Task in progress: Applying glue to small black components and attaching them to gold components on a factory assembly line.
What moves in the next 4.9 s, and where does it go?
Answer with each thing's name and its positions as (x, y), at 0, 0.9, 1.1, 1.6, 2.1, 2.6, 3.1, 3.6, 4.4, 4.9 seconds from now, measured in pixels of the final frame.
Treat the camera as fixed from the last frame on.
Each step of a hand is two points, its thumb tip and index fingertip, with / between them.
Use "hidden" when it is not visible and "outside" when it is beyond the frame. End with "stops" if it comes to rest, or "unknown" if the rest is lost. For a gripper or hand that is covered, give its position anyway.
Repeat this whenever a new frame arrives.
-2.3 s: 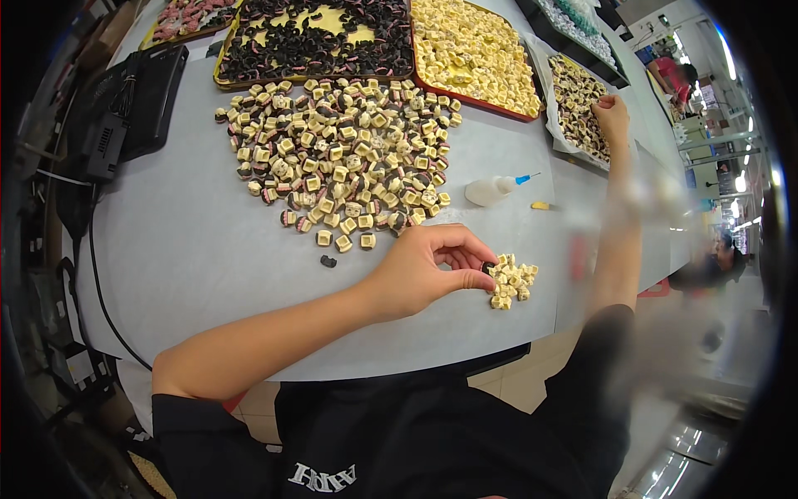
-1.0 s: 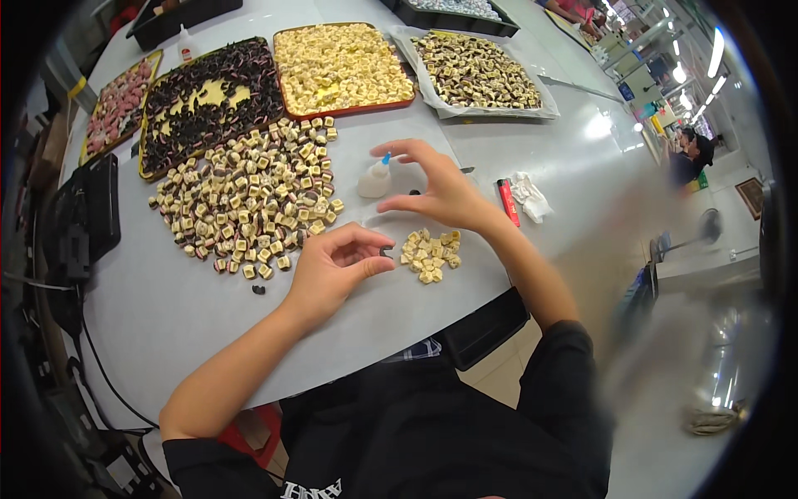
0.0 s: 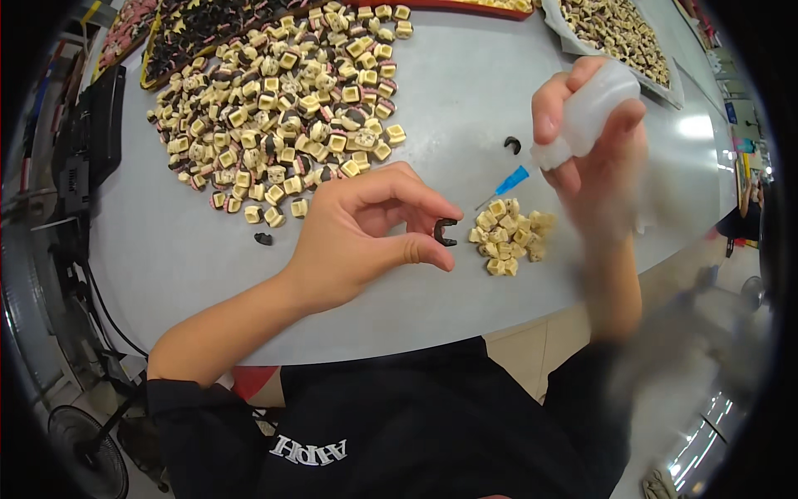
glue bottle with blue nozzle: (583, 116) (570, 176) (569, 171) (606, 141) (522, 66) (511, 79) stops
black C-shaped component: (443, 232) (453, 242) (452, 241) (450, 240) (445, 227) (445, 223) (414, 219) (383, 205) (377, 215) (429, 216)
pale gold block component: hidden hidden hidden hidden hidden hidden hidden (455, 200) (405, 218) (448, 206)
left hand: (445, 256)/(454, 215) (452, 273)/(466, 225) (451, 272)/(464, 223) (448, 269)/(463, 225) (448, 255)/(459, 214) (449, 251)/(460, 213) (421, 240)/(428, 210) (405, 226)/(391, 191) (393, 227)/(386, 200) (432, 232)/(432, 197)
right hand: (648, 110)/(564, 85) (602, 187)/(574, 117) (606, 178)/(575, 114) (667, 158)/(601, 97) (522, 69)/(539, 43) (557, 91)/(577, 71) (498, 218)/(479, 205) (465, 225)/(445, 200) (425, 232)/(411, 201) (456, 212)/(448, 166)

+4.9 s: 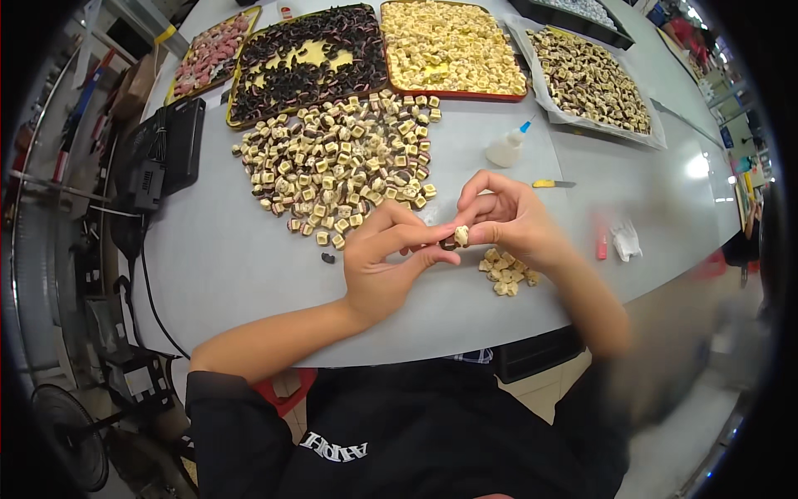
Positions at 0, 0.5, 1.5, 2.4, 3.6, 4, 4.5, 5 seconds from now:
glue bottle with blue nozzle: (506, 148) (506, 148) (506, 148) (506, 148) (511, 146) (542, 177) (537, 187) (529, 191)
black C-shaped component: (449, 242) (448, 241) hidden (471, 259) stops
black C-shaped component: hidden hidden hidden hidden (440, 221) (449, 250) (444, 263) (445, 264)
pale gold block component: (461, 235) (457, 240) hidden (477, 259) stops
left hand: (451, 256)/(451, 226) (454, 259)/(451, 217) (433, 242)/(434, 233) (447, 237)/(459, 223) (439, 235)/(443, 209) (448, 256)/(456, 234) (448, 269)/(453, 246) (449, 267)/(454, 246)
right hand: (467, 239)/(461, 210) (462, 246)/(450, 212) (455, 213)/(443, 193) (506, 216)/(502, 205) (503, 160)/(508, 123) (558, 183)/(528, 134) (555, 190)/(518, 174) (539, 194)/(517, 178)

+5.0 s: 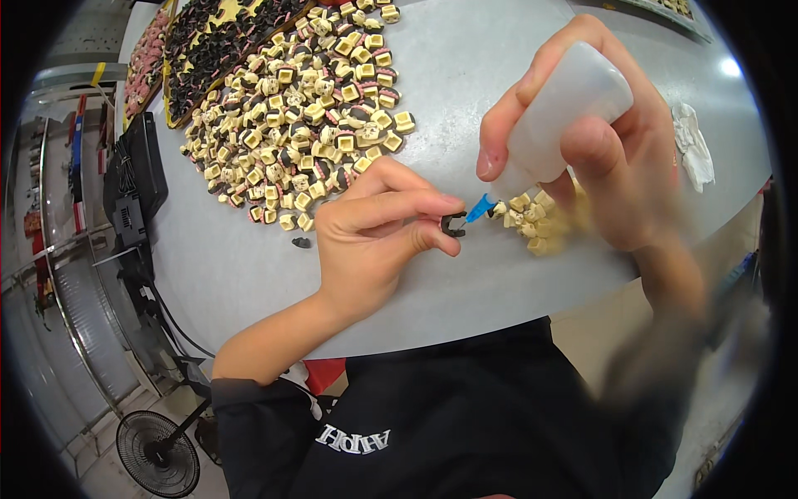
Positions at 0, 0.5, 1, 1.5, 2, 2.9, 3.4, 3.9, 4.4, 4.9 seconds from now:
glue bottle with blue nozzle: (561, 116) (567, 113) (570, 106) (584, 30) (491, 51) (493, 65) stops
black C-shaped component: (450, 225) (449, 219) (452, 217) (448, 209) (453, 195) (446, 193) (421, 211) (409, 211) (435, 212) (433, 210)
pale gold block component: hidden hidden hidden hidden hidden (506, 164) (483, 161) (445, 194) (458, 191) (446, 206)
left hand: (453, 232)/(454, 202) (455, 235)/(454, 197) (460, 241)/(455, 195) (455, 232)/(452, 189) (458, 217)/(458, 178) (457, 217)/(452, 183) (441, 226)/(417, 196) (431, 223)/(401, 193) (440, 221)/(421, 198) (447, 225)/(430, 201)
right hand: (587, 125)/(532, 80) (554, 122)/(543, 77) (562, 91)/(552, 71) outside (505, 63)/(521, 22) (522, 181)/(517, 165) (492, 187)/(464, 156) (460, 204)/(437, 173) (469, 201)/(461, 169) (456, 217)/(435, 180)

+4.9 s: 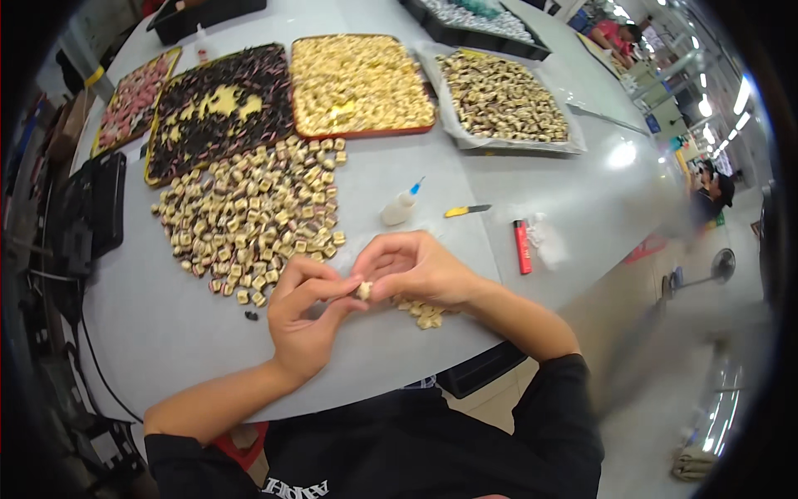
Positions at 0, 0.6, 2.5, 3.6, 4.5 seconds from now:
black C-shaped component: (355, 293) (375, 250) hidden hidden hidden
pale gold block component: (364, 291) (382, 250) (366, 250) (365, 252) hidden
left hand: (363, 305)/(356, 286) (352, 293)/(330, 270) outside unknown
right hand: (371, 297)/(357, 274) (393, 251)/(368, 236) (371, 254)/(357, 247) (370, 256)/(354, 250) unknown

